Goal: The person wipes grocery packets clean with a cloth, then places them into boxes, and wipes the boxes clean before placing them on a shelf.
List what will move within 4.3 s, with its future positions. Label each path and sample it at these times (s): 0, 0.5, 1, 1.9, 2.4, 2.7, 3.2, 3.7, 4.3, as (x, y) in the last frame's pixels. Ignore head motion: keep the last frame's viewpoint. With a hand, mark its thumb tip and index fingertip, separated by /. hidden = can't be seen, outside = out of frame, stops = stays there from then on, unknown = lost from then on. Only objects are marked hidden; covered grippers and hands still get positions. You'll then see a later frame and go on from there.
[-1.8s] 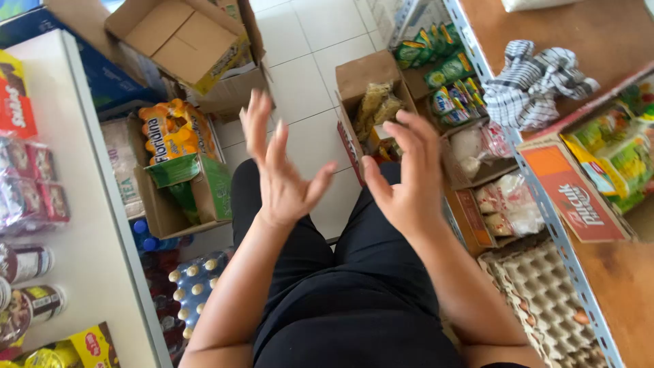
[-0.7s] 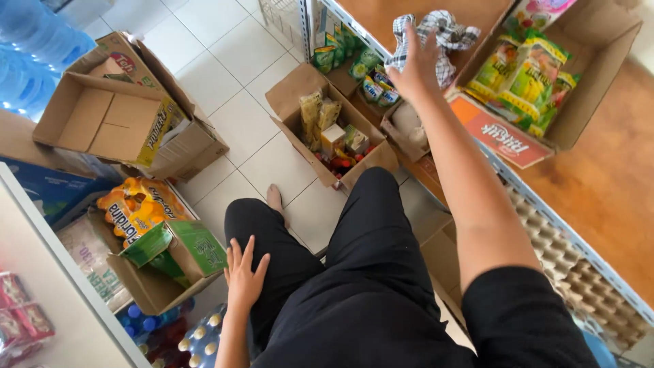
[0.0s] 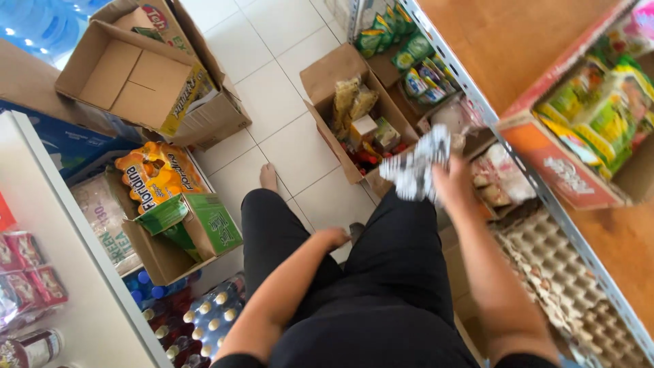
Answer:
checkered cloth: (417, 167) (399, 166) (404, 152) (404, 157) (435, 160) (471, 172) (580, 281) (579, 242) (554, 211)
dark brown plastic stool: (353, 240) (360, 228) (354, 205) (354, 215) stops
left hand: (345, 234)/(334, 230) (376, 230)/(359, 236) (369, 226)/(351, 243) (372, 150)/(383, 150) (377, 99)/(410, 112) (426, 153)/(459, 175) (477, 179)/(506, 149) (503, 154)/(512, 149) (419, 92)/(425, 79)
right hand: (432, 165)/(435, 156) (407, 178)/(409, 176) (408, 173)/(414, 175) (415, 183)/(411, 181) (508, 251)/(535, 245) (433, 233)/(468, 204) (592, 246)/outside (559, 230)/(582, 214) (497, 240)/(520, 206)

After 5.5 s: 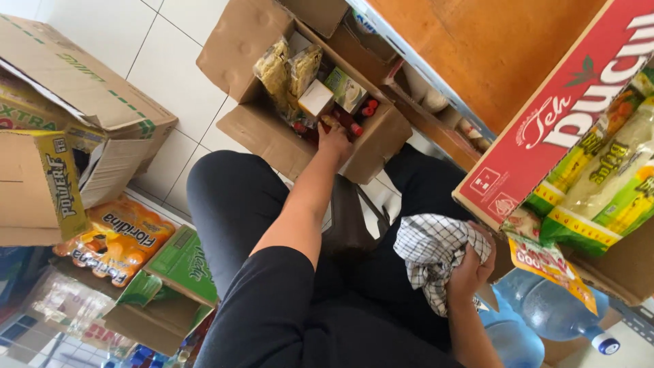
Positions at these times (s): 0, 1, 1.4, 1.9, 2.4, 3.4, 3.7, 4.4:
checkered cloth: (434, 250) (414, 264) (417, 270) (446, 320) (382, 256) (443, 332) (423, 321) (495, 345)
yellow Masako seasoning packet: (329, 125) (343, 288) (359, 264) (344, 258) (339, 283) (393, 267) (402, 251) outside
left hand: (350, 144)/(346, 137) (288, 271)/(324, 253) (284, 246)/(307, 248) (313, 234)/(354, 207) (323, 253)/(353, 213) (358, 253)/(396, 222) (353, 256)/(396, 230) (538, 312)/(549, 291)
right hand: (472, 244)/(473, 226) (376, 231)/(374, 209) (385, 220)/(379, 227) (423, 312)/(453, 294) (362, 266)/(378, 219) (438, 320)/(459, 290) (373, 318)/(387, 308) (534, 326)/(553, 297)

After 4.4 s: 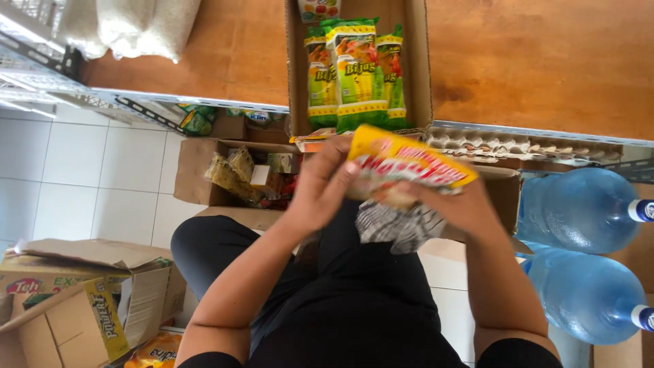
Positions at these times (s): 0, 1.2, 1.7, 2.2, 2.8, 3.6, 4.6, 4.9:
checkered cloth: (399, 223) (466, 114) (488, 134) (440, 134) (432, 118) (441, 157) (399, 175) (349, 196)
yellow Masako seasoning packet: (407, 166) (490, 21) (529, 42) (403, 78) (353, 106) (352, 94) stops
green and yellow Bijag noodle packet: (357, 74) (357, 74) (367, 51) (363, 45) (365, 45) (365, 34) stops
left hand: (353, 162)/(359, 149) (350, 121)/(354, 55) (375, 119)/(399, 89) (340, 89)/(365, 70) (331, 98)/(362, 54) (323, 120)/(290, 65) (277, 178)/(247, 145) (223, 236)/(203, 218)
right hand: (407, 191)/(410, 166) (471, 51)/(487, 24) (516, 69)/(538, 46) (415, 93)/(421, 72) (393, 121)/(379, 94) (416, 135)/(432, 100) (396, 160)/(395, 141) (302, 173)/(307, 168)

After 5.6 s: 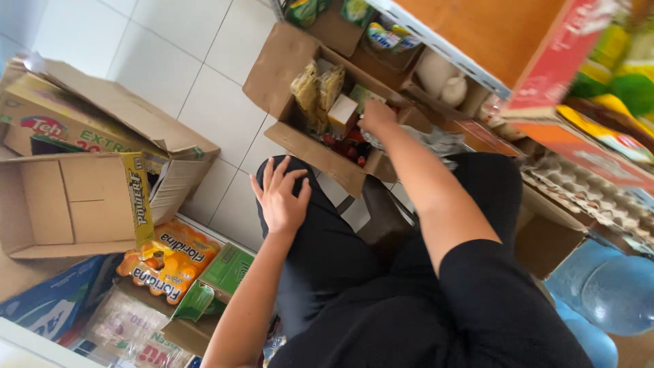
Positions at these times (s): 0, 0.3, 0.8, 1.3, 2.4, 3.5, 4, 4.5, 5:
checkered cloth: (429, 143) (398, 138) (388, 142) (411, 226) (501, 216) (495, 259) (482, 263) (490, 262) (484, 259)
small yellow and white Nutrijell box: (342, 112) (343, 111) (356, 117) (378, 160) (405, 172) (447, 176) (438, 184) (429, 177) (425, 170)
left hand: (306, 183)/(303, 175) (301, 181)/(299, 173) (302, 175)/(299, 166) (406, 213)/(371, 139) (424, 218)/(418, 156) (462, 234)/(458, 164) (467, 252)/(480, 187) (446, 236)/(460, 185) (465, 233)/(441, 171)
right hand: (362, 123)/(367, 110) (336, 125)/(351, 90) (355, 122)/(361, 91) (443, 165)/(414, 181) (486, 192)/(487, 140) (488, 231)/(507, 188) (471, 227)/(490, 198) (489, 228)/(502, 213) (494, 231)/(504, 216)

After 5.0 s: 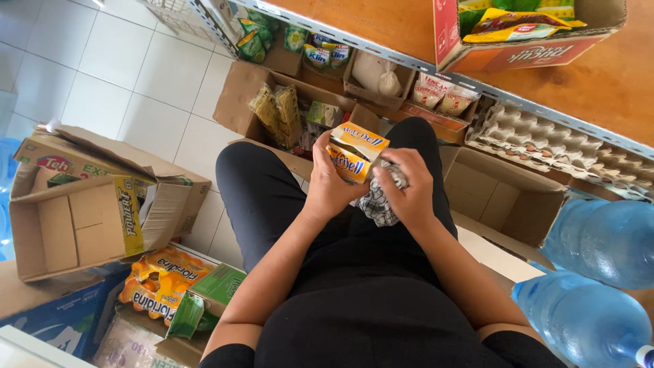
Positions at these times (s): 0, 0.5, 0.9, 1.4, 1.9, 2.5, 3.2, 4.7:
checkered cloth: (380, 196) (380, 218) (408, 196) (401, 205) (389, 216) (396, 209) (423, 218) (424, 191)
small yellow and white Nutrijell box: (355, 152) (365, 150) (370, 159) (360, 168) (356, 158) (383, 158) (395, 170) (340, 163)
stack of Nutrijell sachets: hidden hidden (367, 167) (367, 170) (368, 162) (385, 155) (388, 173) hidden
left hand: (368, 182)/(330, 130) (371, 183)/(340, 134) (365, 194)/(353, 161) (363, 201)/(359, 164) (359, 182)/(342, 164) (362, 164)/(347, 131) (338, 191)/(344, 150) (344, 185)/(353, 133)
right hand: (380, 168)/(386, 155) (377, 169)/(353, 172) (392, 156)/(407, 108) (382, 165)/(379, 157) (390, 182)/(381, 142) (401, 169)/(404, 146) (422, 176)/(421, 155) (360, 182)/(362, 145)

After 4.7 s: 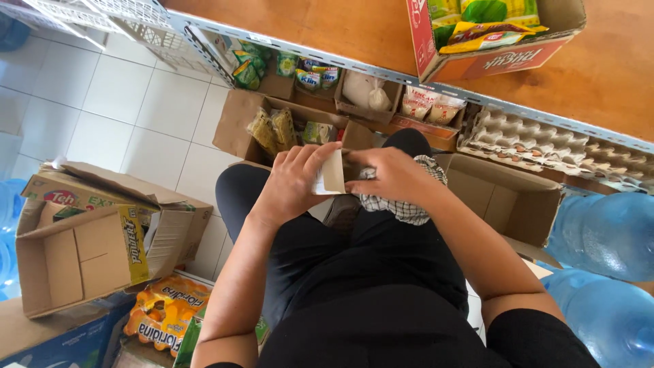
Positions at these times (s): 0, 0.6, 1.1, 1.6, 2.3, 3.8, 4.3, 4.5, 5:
checkered cloth: (411, 194) (409, 188) (373, 88) (404, 104) (361, 193) (371, 215) (417, 165) (388, 164) (362, 127)
small yellow and white Nutrijell box: (329, 172) (303, 177) (280, 140) (305, 137) (316, 179) (346, 167) (287, 109) (331, 107) (327, 106)
stack of Nutrijell sachets: hidden (338, 169) (382, 6) (371, 7) stops
left hand: (334, 193)/(338, 142) (313, 198)/(308, 141) (294, 160)/(244, 128) (306, 157)/(278, 121) (318, 196)/(326, 155) (337, 142)/(341, 135) (254, 112)/(282, 106) (293, 122)/(309, 115) (334, 146)/(309, 114)
right hand: (349, 189)/(349, 154) (353, 170)/(352, 167) (392, 24)/(389, 20) (401, 104)/(411, 72) (350, 198)/(339, 196) (335, 186)/(325, 166) (386, 153)/(370, 140) (401, 121)/(384, 117) (348, 136)/(351, 114)

